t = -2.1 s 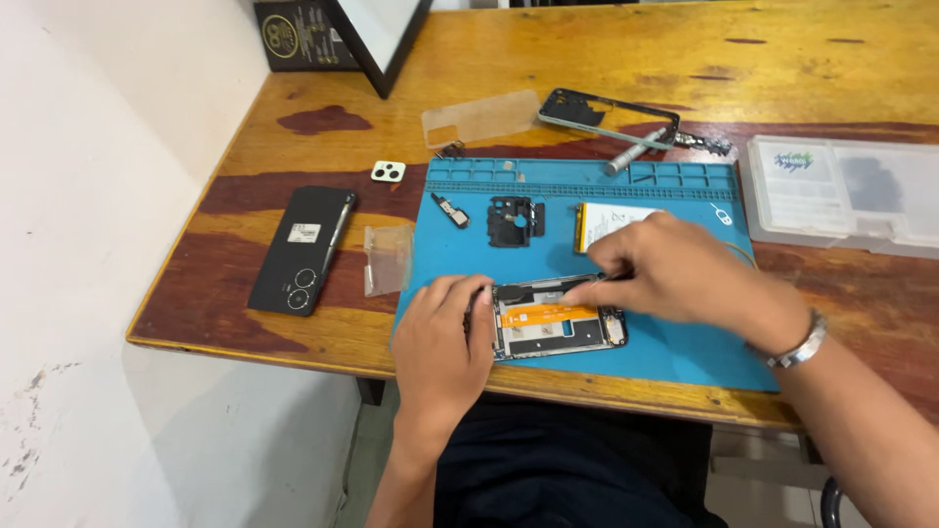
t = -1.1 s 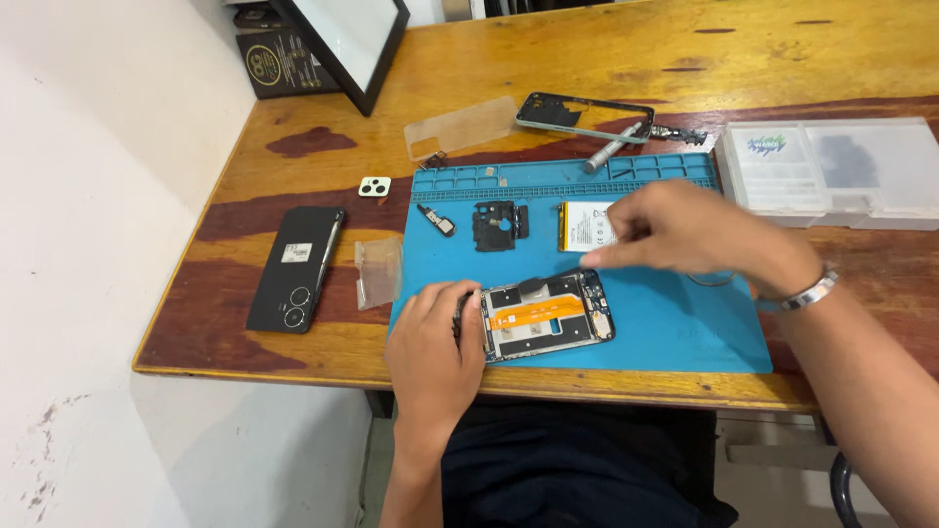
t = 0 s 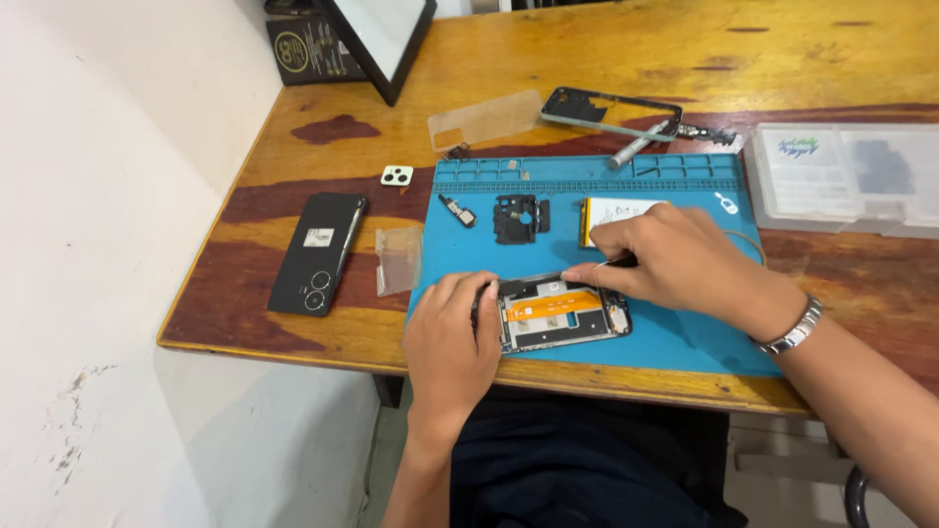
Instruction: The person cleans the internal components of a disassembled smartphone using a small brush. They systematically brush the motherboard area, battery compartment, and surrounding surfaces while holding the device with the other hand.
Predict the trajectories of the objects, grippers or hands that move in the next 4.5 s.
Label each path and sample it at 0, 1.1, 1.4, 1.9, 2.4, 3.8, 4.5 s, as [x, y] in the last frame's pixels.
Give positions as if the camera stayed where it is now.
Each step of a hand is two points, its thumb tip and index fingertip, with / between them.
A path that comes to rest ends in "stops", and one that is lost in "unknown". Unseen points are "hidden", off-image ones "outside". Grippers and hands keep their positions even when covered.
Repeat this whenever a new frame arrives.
opened smartphone chassis with orange flex cable: [552, 311] [573, 317] [573, 315] [572, 315] [574, 317] [580, 307] [584, 306]
small black cleaning brush: [572, 274] [599, 311] [604, 285] [593, 308] [597, 281] [638, 301] [630, 302]
left hand: [491, 288]/[491, 278] [511, 290]/[513, 281] [511, 291]/[511, 282] [510, 293]/[510, 282] [514, 293]/[514, 283] [525, 286]/[518, 277] [535, 286]/[525, 276]
right hand: [575, 283]/[637, 278] [596, 322]/[655, 311] [596, 301]/[635, 292] [599, 316]/[668, 317] [599, 288]/[642, 277] [640, 309]/[713, 291] [633, 314]/[696, 282]

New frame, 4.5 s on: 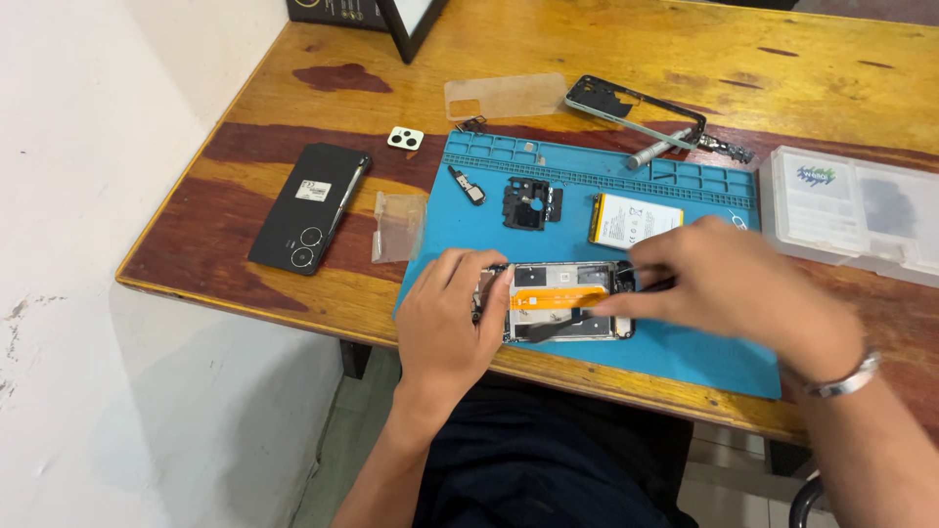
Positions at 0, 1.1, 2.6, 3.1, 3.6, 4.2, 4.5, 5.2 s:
opened smartphone chassis with orange flex cable: [555, 302] [541, 285] [530, 283] [509, 259] [477, 234] [492, 247] [500, 262] [487, 272]
small black cleaning brush: [600, 307] [574, 308] [616, 195] [564, 278] [529, 289] [541, 284] [593, 282] [599, 247]
left hand: [508, 274]/[499, 263] [493, 266]/[480, 255] [484, 301]/[481, 284] [468, 281]/[458, 277] [434, 285]/[404, 302] [460, 283]/[438, 298] [467, 287]/[452, 290] [453, 269]/[438, 258]
right hand: [601, 318]/[667, 296] [571, 322]/[625, 300] [636, 204]/[663, 238] [569, 288]/[616, 276] [543, 294]/[577, 293] [547, 290]/[584, 288] [596, 293]/[647, 281] [610, 254]/[636, 265]

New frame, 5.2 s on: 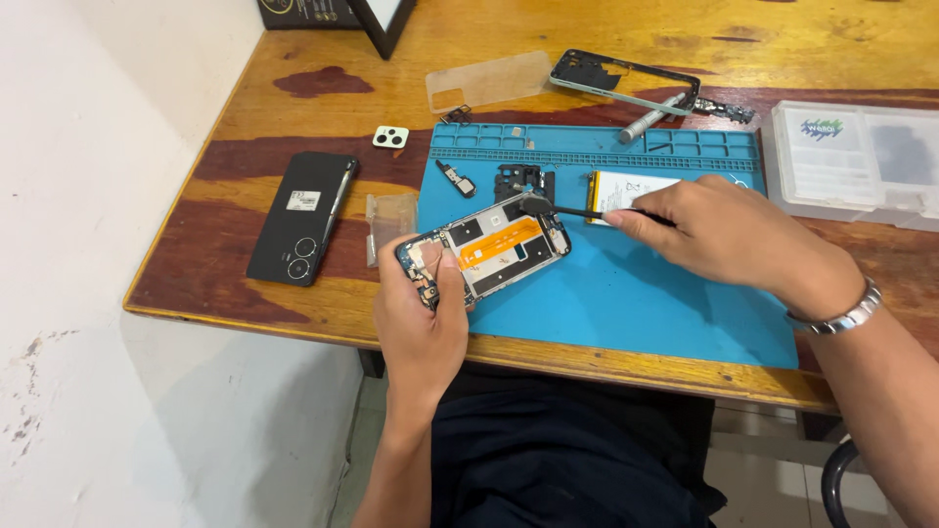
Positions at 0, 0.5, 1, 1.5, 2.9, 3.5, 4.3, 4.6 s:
opened smartphone chassis with orange flex cable: [484, 254] [481, 252] [480, 250] [482, 253] [491, 239] stops
small black cleaning brush: [599, 216] [597, 209] [603, 229] [581, 263] [611, 225] [600, 204] [574, 230] [601, 204]
right hand: [611, 222]/[639, 231] [616, 214]/[659, 242] [611, 242]/[675, 266] [587, 276]/[663, 285] [615, 234]/[675, 220] [595, 213]/[661, 239] [584, 241]/[649, 254] [613, 210]/[656, 208]

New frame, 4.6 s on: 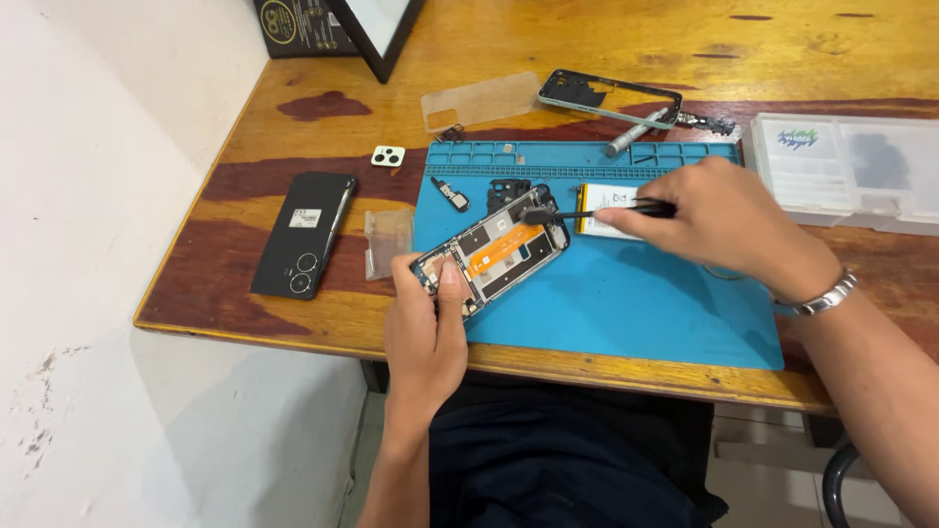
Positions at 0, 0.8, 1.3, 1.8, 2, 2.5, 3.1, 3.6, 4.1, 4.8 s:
small black cleaning brush: [594, 214] [558, 247] [565, 254] [554, 228] [549, 248] [566, 239] [544, 275] [549, 272] [569, 263] [583, 248]
left hand: [448, 267]/[444, 266] [478, 271]/[447, 264] stops
right hand: [605, 220]/[648, 216] [566, 256]/[634, 263] [574, 262]/[642, 261] [556, 239]/[616, 233] [558, 260]/[611, 248] [574, 249]/[642, 243] [551, 282]/[609, 266] [558, 284]/[613, 263] [572, 275]/[629, 254] [586, 260]/[644, 237]

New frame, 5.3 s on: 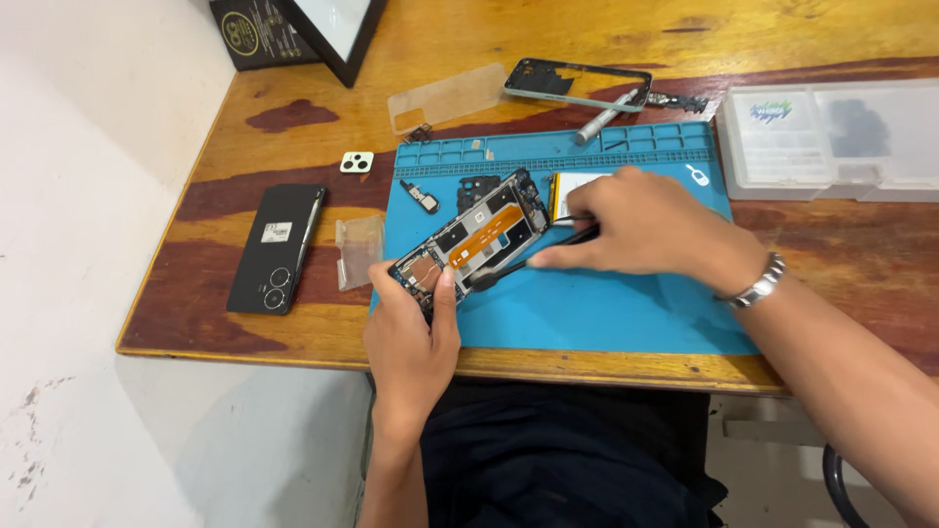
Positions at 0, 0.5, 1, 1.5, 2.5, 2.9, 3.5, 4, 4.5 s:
opened smartphone chassis with orange flex cable: [469, 242] [460, 241] [453, 239] [456, 239] [488, 265] [489, 260] [491, 259] [493, 263] [495, 267]
small black cleaning brush: [534, 260] [541, 238] [516, 241] [540, 207] [549, 184] [551, 179] [559, 177] [562, 184] [566, 191]
left hand: [447, 273]/[417, 270] [440, 272]/[412, 272] [439, 270]/[409, 270] [441, 273]/[416, 269] [443, 287]/[436, 267] [439, 284]/[435, 263] [439, 285]/[434, 265] [441, 287]/[436, 270] [443, 288]/[437, 273]
right hand: [539, 267]/[599, 237] [548, 249]/[616, 238] [524, 249]/[582, 231] [537, 220]/[602, 209] [566, 227]/[576, 225] [564, 236]/[601, 238] [572, 236]/[600, 236] [577, 236]/[602, 240] [576, 233]/[586, 245]

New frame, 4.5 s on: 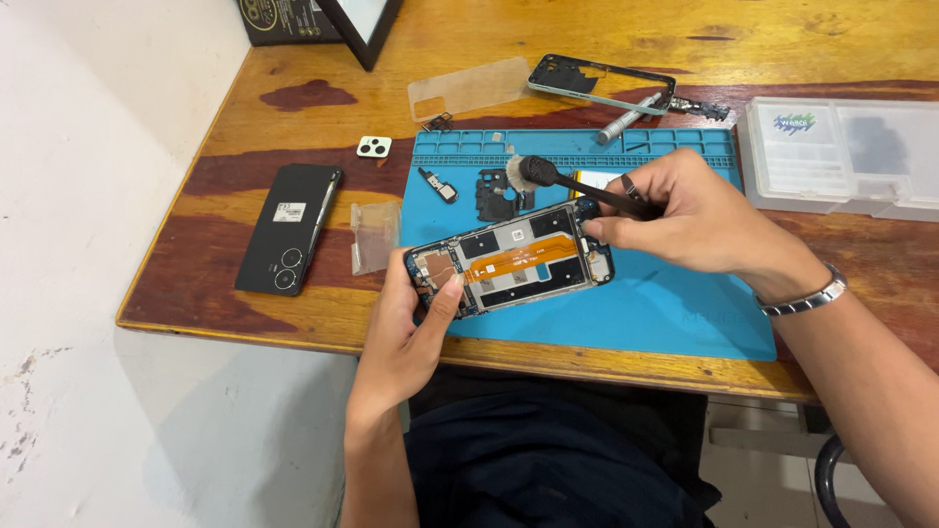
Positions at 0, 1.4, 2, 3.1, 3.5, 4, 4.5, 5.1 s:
opened smartphone chassis with orange flex cable: [509, 261] [511, 263] [510, 262] [509, 275] [465, 193] [477, 222] [489, 221] [486, 222]
small black cleaning brush: [584, 189] [584, 191] [581, 194] [585, 211] [601, 132] [582, 212] [588, 216] [572, 216]
left hand: [456, 279]/[450, 264] [459, 280]/[450, 266] [459, 278]/[450, 268] [457, 286]/[450, 269] [366, 267]/[365, 202] [547, 278]/[456, 206] [565, 283]/[481, 211] [562, 279]/[475, 211]
right hand: [591, 232]/[601, 245] [590, 231]/[602, 243] [590, 224]/[604, 239] [594, 236]/[611, 254] [580, 198]/[592, 229] [587, 251]/[587, 256] [593, 260]/[595, 262] [586, 261]/[589, 265]

